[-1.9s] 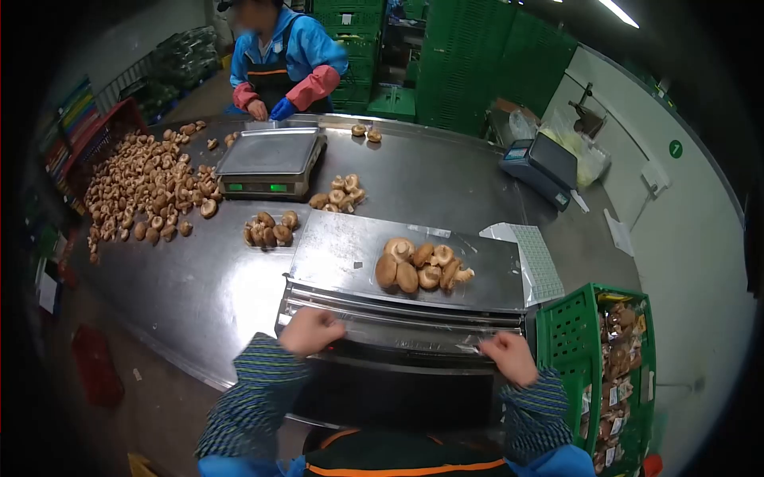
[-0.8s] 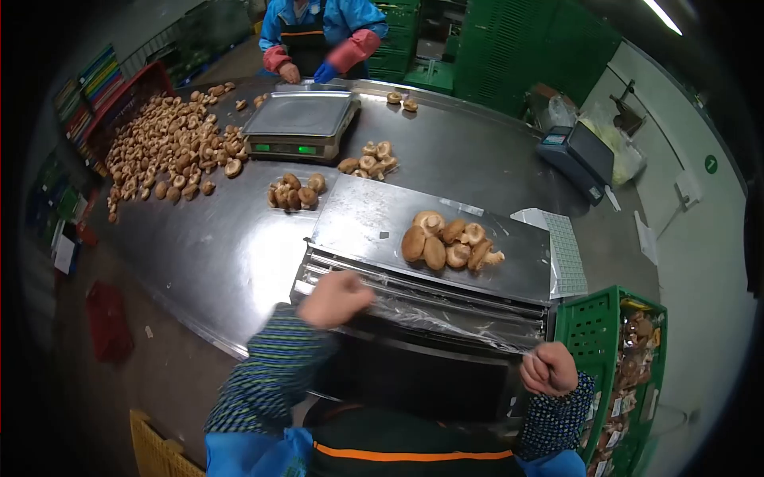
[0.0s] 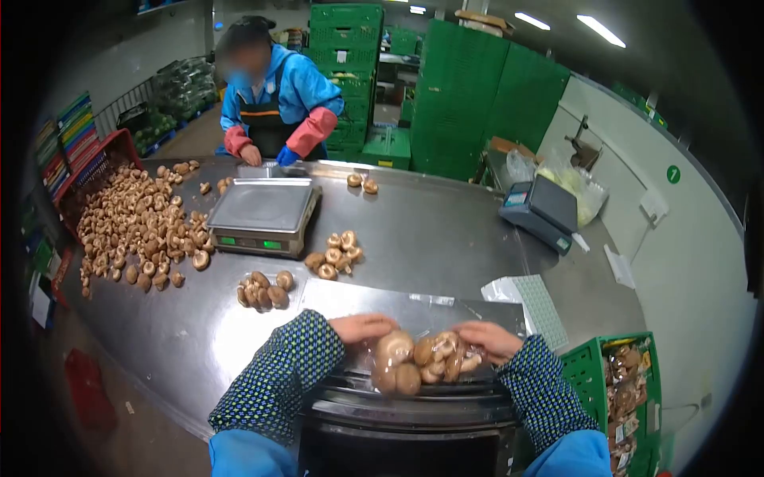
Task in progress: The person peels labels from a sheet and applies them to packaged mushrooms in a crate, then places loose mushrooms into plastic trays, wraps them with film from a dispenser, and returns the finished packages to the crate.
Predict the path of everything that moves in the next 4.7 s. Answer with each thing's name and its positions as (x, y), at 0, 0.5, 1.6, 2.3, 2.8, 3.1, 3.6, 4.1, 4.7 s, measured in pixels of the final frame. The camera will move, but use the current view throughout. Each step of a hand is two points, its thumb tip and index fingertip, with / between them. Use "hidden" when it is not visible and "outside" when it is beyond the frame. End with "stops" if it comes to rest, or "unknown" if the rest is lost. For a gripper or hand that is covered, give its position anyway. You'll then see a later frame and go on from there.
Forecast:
clear tray of mushrooms: (424, 360) (421, 454) hidden (637, 422) hidden hidden hidden hidden hidden
clear tray of mushrooms: (265, 290) (265, 290) (265, 290) (265, 290) (265, 290) (265, 290) (269, 294) (308, 280) (270, 292)
clear plastic wrapping film: (424, 358) (421, 436) (409, 407) stops
left hand: (390, 321)/(394, 334) (363, 440)/(365, 436) unknown
right hand: (461, 330)/(449, 333) (470, 427)/(458, 431) unknown

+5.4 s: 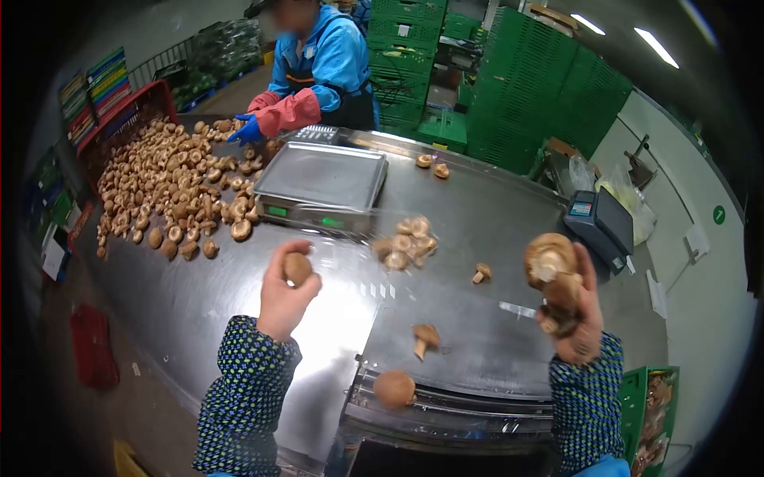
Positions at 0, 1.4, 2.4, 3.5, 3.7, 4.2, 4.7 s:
clear tray of mushrooms: (340, 272) (506, 325) (477, 343) (487, 349) (490, 357) (500, 370) (500, 370)
clear plastic wrapping film: (454, 417) (454, 417) (454, 417) (454, 417) (454, 417) (467, 414) (485, 421)
brown mushroom with stem: (481, 273) (481, 273) (481, 273) (553, 346) (519, 367) stops
left hand: (320, 281)/(312, 249) (497, 347)/(493, 308) (456, 350)/(454, 317) (446, 379)/(448, 321) (454, 377)/(453, 325) (401, 420)/(374, 411) outside
right hand: (575, 288)/(571, 244) (531, 359)/(542, 334) (494, 343)/(493, 316) (537, 349)/(564, 319) (502, 394)/(539, 347) (555, 421)/(572, 420) (581, 452)/(586, 466)

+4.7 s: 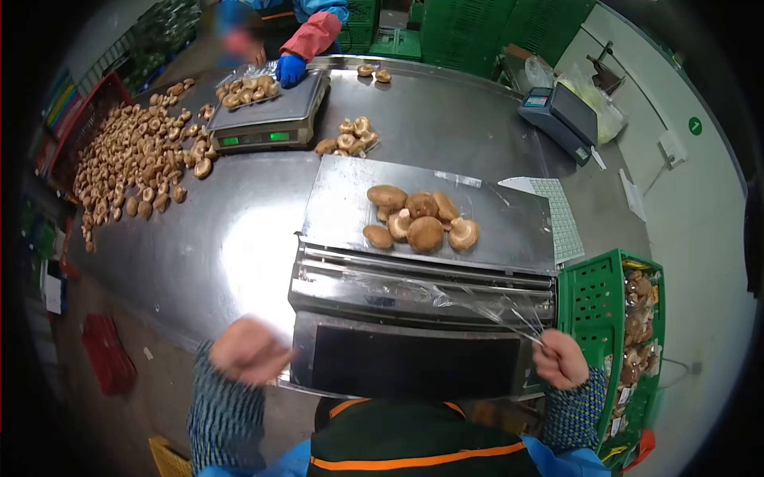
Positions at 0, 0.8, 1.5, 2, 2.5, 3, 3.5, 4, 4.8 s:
clear tray of mushrooms: (421, 221) (421, 221) (421, 221) (451, 246) (435, 362) (429, 371) (412, 407) (441, 437) (638, 392)
clear tray of mushrooms: (248, 91) (248, 91) (248, 91) (248, 91) (248, 91) (248, 91) (248, 91) (248, 91) (309, 151)
clear plastic wrapping film: (442, 301) (451, 297) (492, 158) (441, 250) (437, 349) (429, 362) (413, 401) (431, 295) (431, 295)
brown mushroom with stem: (463, 234) (463, 234) (463, 234) (494, 264) hidden hidden hidden hidden hidden
left hand: (258, 343)/(255, 363) (371, 253)/(339, 251) (392, 159)/(412, 174) (413, 189)/(423, 214) (394, 325)/(396, 335) (371, 374)/(379, 371) (293, 372)/(305, 379) (417, 409)/(440, 396) (334, 147)/(329, 134)
right hand: (547, 332)/(557, 350) (551, 303)/(556, 327) (634, 198)/(628, 190) (496, 219)/(485, 229) (510, 318)/(500, 337) (487, 373)/(481, 376) (519, 391)/(515, 402) (470, 444)/(436, 435) (644, 399)/(637, 404)

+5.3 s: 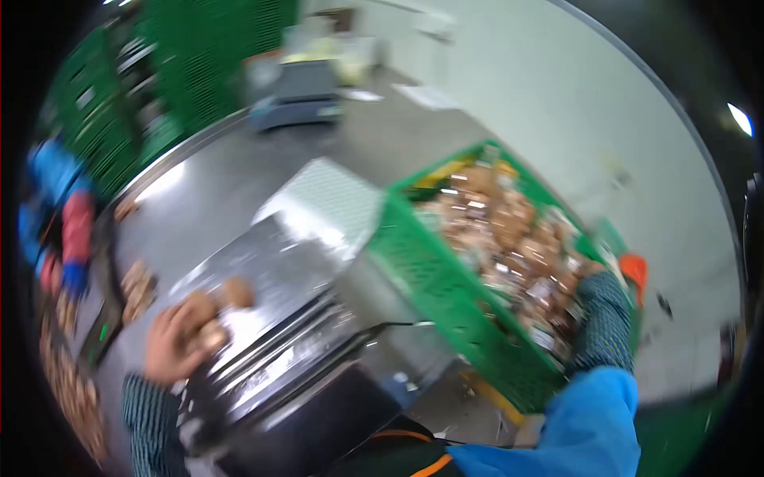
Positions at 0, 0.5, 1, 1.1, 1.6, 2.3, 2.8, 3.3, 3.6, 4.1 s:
clear tray of mushrooms: (209, 316) (178, 349) (186, 342) stops
clear plastic wrapping film: (281, 364) (281, 364) (281, 364) (281, 364) (282, 394) (210, 322) (218, 350) (215, 333) (243, 371) (319, 417)
left hand: (203, 355)/(186, 306) (166, 415)/(145, 396) (172, 430)/(160, 422) (174, 441)/(161, 437) (193, 472)/outside (95, 369)/(113, 397) (80, 378)/(101, 414) (81, 370)/(101, 398) (93, 419)/(128, 447) outside/(261, 462)
right hand: (587, 262)/(594, 259) (266, 312)/(252, 279) (205, 351)/(187, 303) (239, 339)/(241, 298) (324, 379)/(351, 393) (214, 325)/(217, 297) (406, 182)/(375, 160) (223, 365)/(223, 357) (240, 383)/(241, 384) (309, 449)/(309, 444)

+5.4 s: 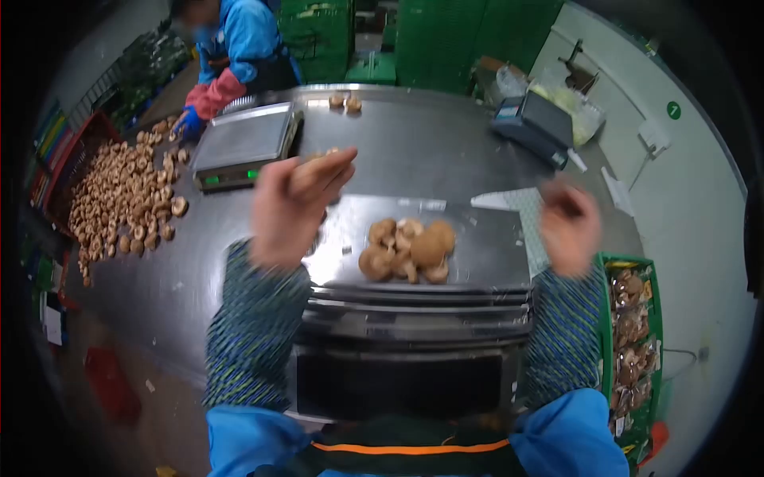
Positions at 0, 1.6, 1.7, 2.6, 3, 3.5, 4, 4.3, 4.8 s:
clear tray of mushrooms: (407, 250) (387, 442) (397, 447) (619, 293) hidden hidden hidden hidden hidden
clear tray of mushrooms: (302, 204) (302, 204) (302, 204) (394, 227) (419, 253) (407, 254) (406, 255) (400, 269) (398, 378)
clear plastic wrapping film: (436, 203) (411, 321) (411, 321) (411, 321) (411, 321) (407, 376) (410, 245) (406, 271) (401, 372)
left hand: (301, 182)/(319, 195) (356, 423)/(369, 424) (375, 432)/(393, 429) (385, 230)/(385, 206) (372, 272)/(360, 235) (277, 391)/(279, 401) (368, 216)/(377, 216) (363, 239)/(359, 259) (327, 368)/(334, 375)
right hand: (570, 206)/(572, 209) (428, 435)/(426, 437) (417, 437)/(421, 433) (613, 294)/(607, 289) (514, 305)/(523, 299) (533, 374)/(531, 381) (440, 218)/(432, 219) (452, 241)/(438, 253) (467, 378)/(457, 376)

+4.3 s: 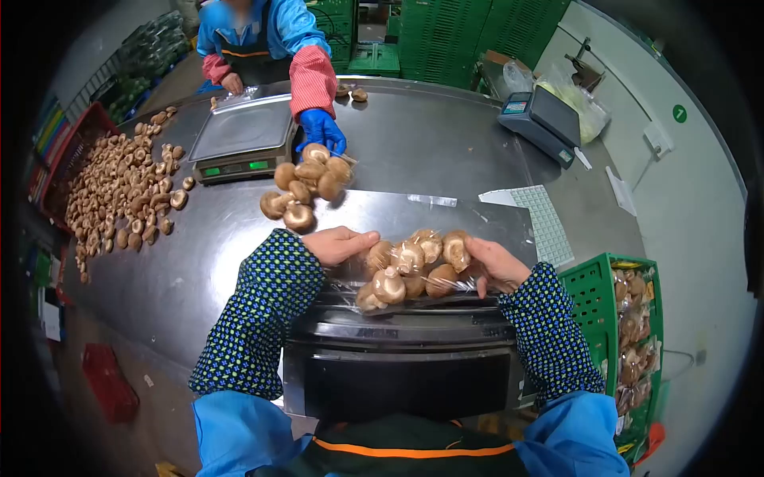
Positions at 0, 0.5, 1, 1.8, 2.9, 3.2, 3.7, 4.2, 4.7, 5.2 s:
clear tray of mushrooms: (414, 267) (408, 377) (407, 378) (287, 388) (359, 424) (364, 427) (377, 438) (453, 415) (620, 326) hidden
clear tray of mushrooms: (304, 187) (304, 187) (304, 187) (304, 187) (304, 187) (304, 187) (304, 187) (304, 187) (387, 210) (415, 243)
clear plastic wrapping film: (414, 267) (408, 370) (408, 366) (301, 377) (370, 420) (366, 427) (414, 319) stops
left hand: (376, 236)/(370, 256) (337, 369)/(343, 375) (336, 373)/(339, 373) (245, 410)/(253, 413) (260, 410)/(268, 419) (280, 409)/(286, 421) (347, 431)/(355, 428) (415, 355)/(422, 314) (387, 216)/(386, 188) (379, 230)/(368, 201)
right hand: (467, 240)/(451, 251) (477, 377)/(467, 375) (470, 397)/(472, 393) (315, 402)/(318, 364) (470, 397)/(466, 406) (443, 406)/(435, 418) (418, 430)/(414, 437) (520, 414)/(523, 387) (635, 328)/(624, 326) (562, 285)/(566, 247)

